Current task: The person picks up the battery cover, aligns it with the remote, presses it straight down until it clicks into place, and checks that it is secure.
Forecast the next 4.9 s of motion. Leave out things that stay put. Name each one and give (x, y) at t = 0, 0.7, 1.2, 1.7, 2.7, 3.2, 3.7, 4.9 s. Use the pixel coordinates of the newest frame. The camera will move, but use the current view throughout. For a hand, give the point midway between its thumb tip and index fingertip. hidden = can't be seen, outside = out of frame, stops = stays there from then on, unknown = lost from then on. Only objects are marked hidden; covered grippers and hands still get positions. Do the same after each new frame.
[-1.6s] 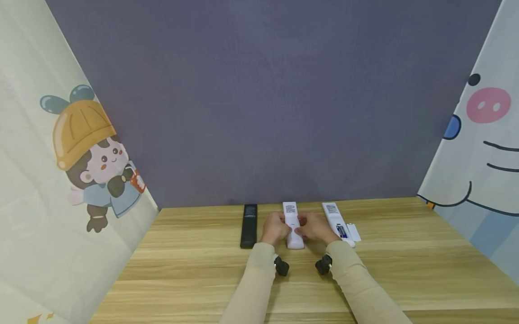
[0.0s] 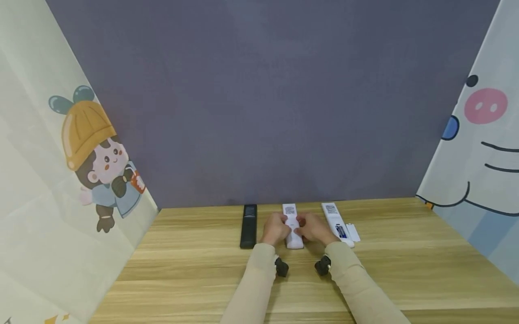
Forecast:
left hand: (289, 226) (292, 219) (301, 204) (318, 209) (336, 220) (340, 218) (339, 220) (335, 216)
right hand: (299, 227) (309, 214) (339, 193) (352, 203) (354, 224) stops

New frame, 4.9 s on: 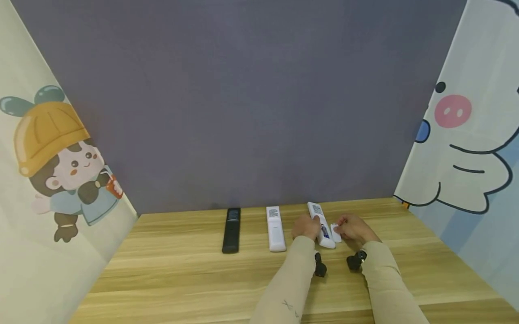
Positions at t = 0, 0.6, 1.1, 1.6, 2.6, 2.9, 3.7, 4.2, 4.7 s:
white battery cover: (336, 233) (337, 233) (336, 233) (336, 234) (341, 222) (339, 220) (335, 221) (333, 222) (330, 224)
right hand: (341, 231) (342, 230) (342, 230) (341, 230) (347, 217) (346, 214) (341, 214) (340, 215) (336, 218)

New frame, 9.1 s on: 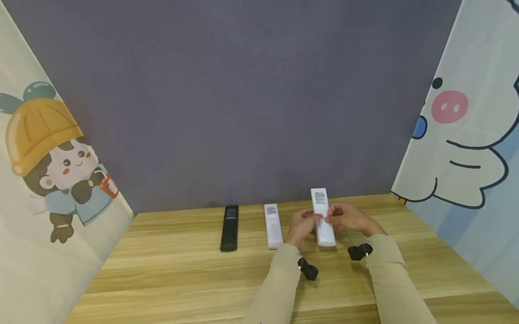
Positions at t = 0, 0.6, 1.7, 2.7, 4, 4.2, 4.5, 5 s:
left hand: (324, 214) (323, 216) (322, 216) (319, 220) (321, 229) (321, 230) (320, 227) (320, 225)

